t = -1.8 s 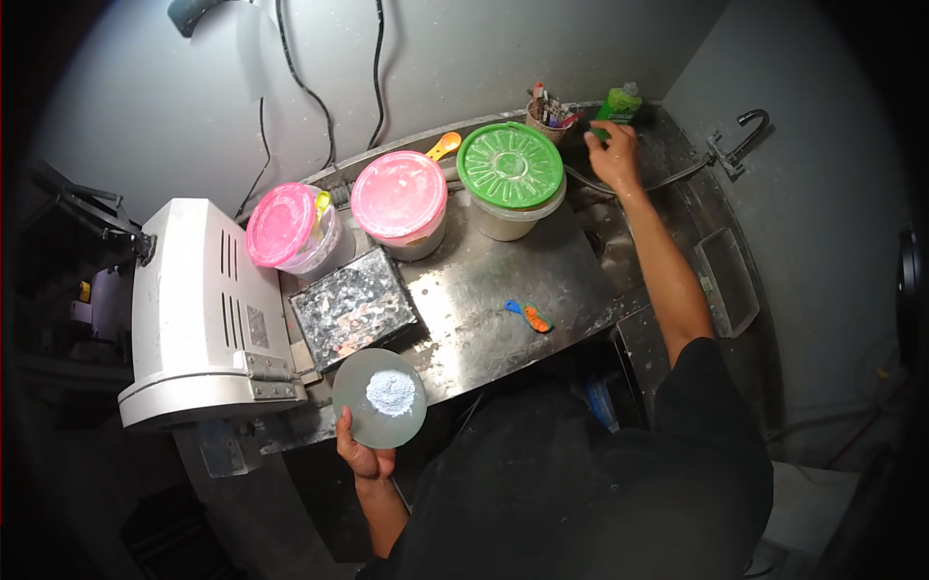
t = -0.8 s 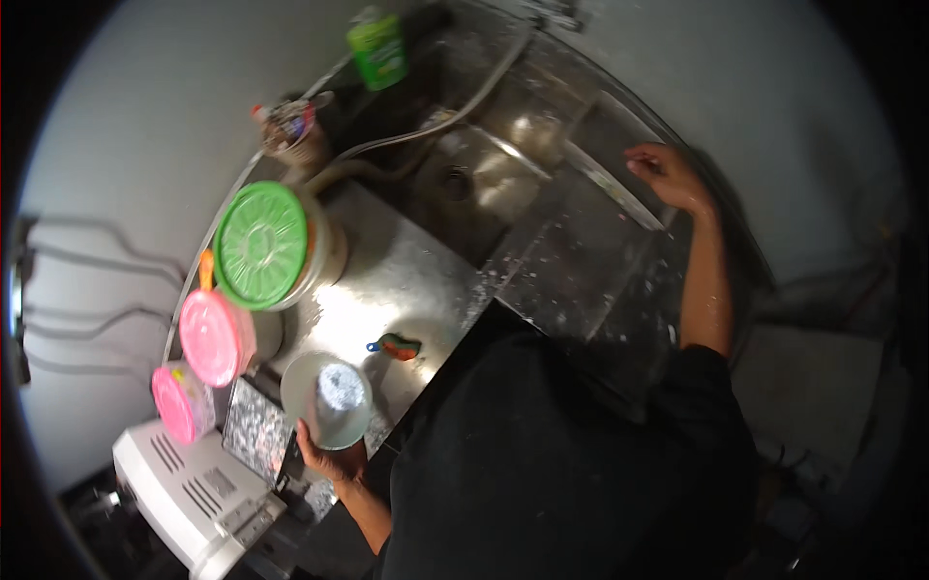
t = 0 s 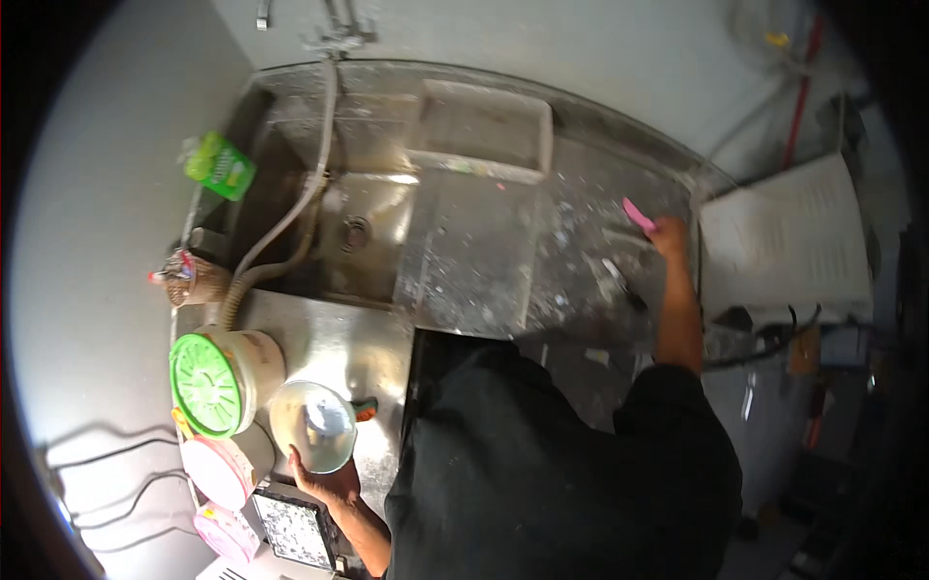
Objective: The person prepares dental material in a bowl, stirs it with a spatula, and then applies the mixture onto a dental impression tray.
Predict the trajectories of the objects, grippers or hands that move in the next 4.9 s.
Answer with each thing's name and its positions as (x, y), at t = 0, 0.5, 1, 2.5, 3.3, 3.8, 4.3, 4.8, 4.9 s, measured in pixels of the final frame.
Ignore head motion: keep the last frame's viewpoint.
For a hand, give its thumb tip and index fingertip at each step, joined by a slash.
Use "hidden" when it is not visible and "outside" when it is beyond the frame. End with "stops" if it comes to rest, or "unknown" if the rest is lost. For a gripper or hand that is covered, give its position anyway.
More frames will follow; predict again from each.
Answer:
translucent green mixing bowl: (312, 426) (322, 408) (321, 451) (293, 201) (318, 132) (319, 130) (324, 203) (342, 248) (344, 252)
pink spatula: (640, 217) (433, 50) (364, 46) (362, 40) (362, 42) (361, 43) (371, 36) (346, 228) (351, 240)
left hand: (288, 447)/(298, 410) (295, 433)/(303, 393) (302, 478)/(303, 443) (258, 215)/(284, 196) (283, 142)/(310, 127) (281, 141)/(309, 125) (283, 226)/(307, 191) (299, 267)/(329, 233) (298, 267)/(329, 235)
right hand: (646, 227)/(658, 225) (415, 61)/(420, 62) (351, 48)/(352, 46) (357, 43)/(368, 46) (356, 44)/(361, 45) (354, 47)/(361, 48) (358, 44)/(370, 55) (355, 218)/(347, 216) (354, 219)/(350, 218)

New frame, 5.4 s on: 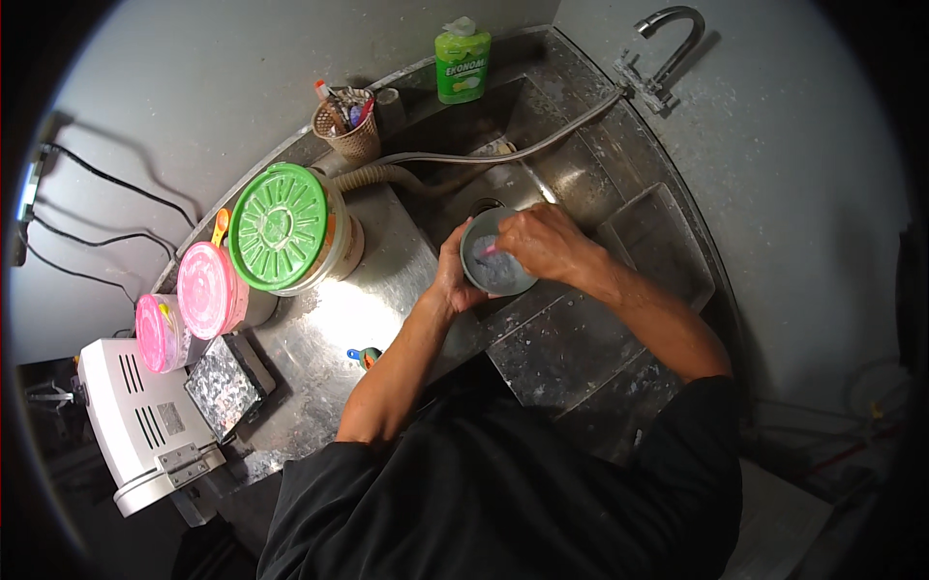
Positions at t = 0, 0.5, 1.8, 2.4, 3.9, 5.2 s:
pink spatula: (492, 248) (516, 262) (500, 251) (516, 232) (521, 235) (508, 259)
right hand: (514, 244)/(515, 241) (527, 253)/(534, 246) (521, 253)/(522, 248) (529, 238)/(525, 233) (531, 246)/(525, 237) (522, 258)/(521, 252)

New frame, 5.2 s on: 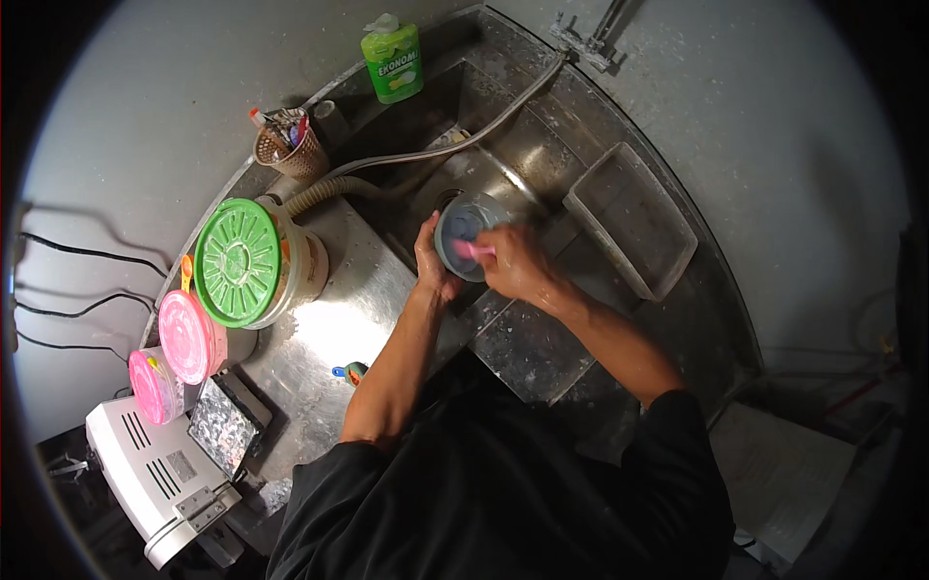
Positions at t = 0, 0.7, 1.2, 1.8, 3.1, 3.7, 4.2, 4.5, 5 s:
translucent green mixing bowl: (473, 236) (479, 256) (467, 234) (471, 234) (477, 251) (460, 236) (459, 236) (467, 232) (465, 244)
pink spatula: (473, 249) (472, 245) (464, 244) (473, 262) (478, 259) (475, 225) (458, 268) (469, 255) (465, 243)
left hand: (433, 207)/(470, 207) (455, 216)/(487, 224) (420, 223)/(449, 211) (422, 219)/(449, 201) (443, 215)/(476, 224) (410, 219)/(442, 210) (407, 214)/(433, 204) (425, 207)/(462, 206) (434, 215)/(472, 222)
right hand: (488, 246)/(485, 239) (484, 240)/(487, 236) (486, 247)/(482, 240) (487, 266)/(488, 261) (494, 255)/(497, 250) (493, 234)/(489, 229) (472, 268)/(472, 258) (485, 249)/(484, 248) (486, 242)/(480, 240)

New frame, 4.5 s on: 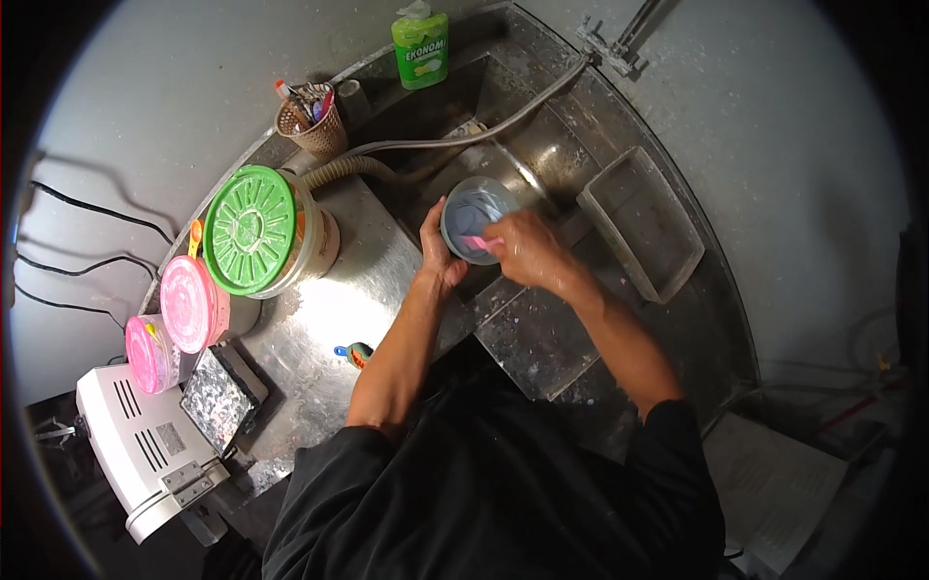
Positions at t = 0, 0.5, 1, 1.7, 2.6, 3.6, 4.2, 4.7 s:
translucent green mixing bowl: (480, 220) (478, 233) (478, 239) (463, 225) (459, 225) (464, 241) (472, 224) (472, 233)
pink spatula: (482, 242) (479, 231) (471, 249) (460, 239) (473, 215) (487, 220) (476, 229) (475, 228)
left hand: (442, 193)/(478, 195) (449, 202)/(486, 212) (454, 197)/(488, 215) (414, 203)/(449, 195) (411, 203)/(444, 194) (414, 216)/(447, 208) (423, 209)/(457, 199) (438, 204)/(478, 211)
right hand: (498, 238)/(497, 237) (500, 231)/(494, 228) (503, 235)/(490, 239) (481, 242)/(475, 236) (503, 232)/(484, 219) (505, 229)/(487, 215) (491, 237)/(485, 227) (500, 223)/(489, 219)

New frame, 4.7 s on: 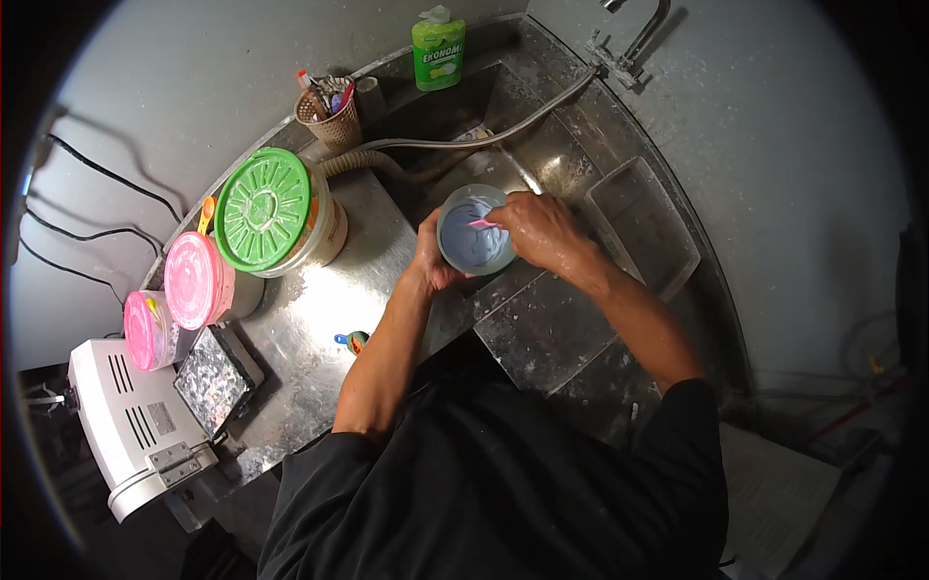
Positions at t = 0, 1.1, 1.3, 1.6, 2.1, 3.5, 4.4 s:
translucent green mixing bowl: (478, 229) (452, 234) (450, 228) (439, 228) (422, 233) (378, 291) (377, 298)
pink spatula: (482, 223) (460, 229) (450, 252) (448, 226) (431, 251) (410, 280) (406, 284)
left hand: (446, 199)/(484, 209) (405, 213)/(438, 203) (402, 209)/(434, 200) (392, 208)/(425, 197) (379, 216)/(411, 203) (307, 270)/(317, 260) (256, 263)/(273, 267)
right hand: (506, 219)/(495, 215) (484, 234)/(478, 229) (474, 257)/(466, 245) (483, 244)/(464, 226) (456, 255)/(444, 243) (415, 263)/(415, 264) (558, 158)/(555, 151)

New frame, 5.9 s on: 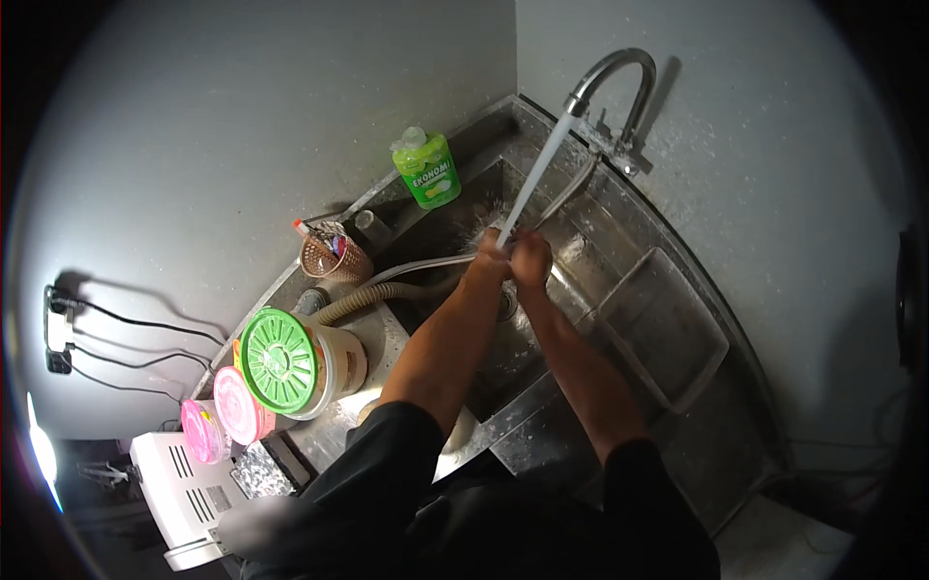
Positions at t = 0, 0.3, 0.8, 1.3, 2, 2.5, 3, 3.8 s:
chrome faucet handle: (637, 165) (637, 165) (637, 165) (617, 154) (598, 176) (492, 318) stops
left hand: (492, 217)/(516, 223) (539, 287)/(540, 259) (486, 246)/(475, 229) (311, 387)/(310, 361) outside outside/(373, 579) (346, 561)/(352, 562) (297, 499)/(280, 502)
right hand: (520, 227)/(510, 228) (495, 210)/(486, 213) (472, 233)/(468, 239) (622, 152)/(622, 146) (581, 169)/(584, 161) (457, 320)/(455, 311) (533, 302)/(541, 287) (483, 392)/(481, 373)

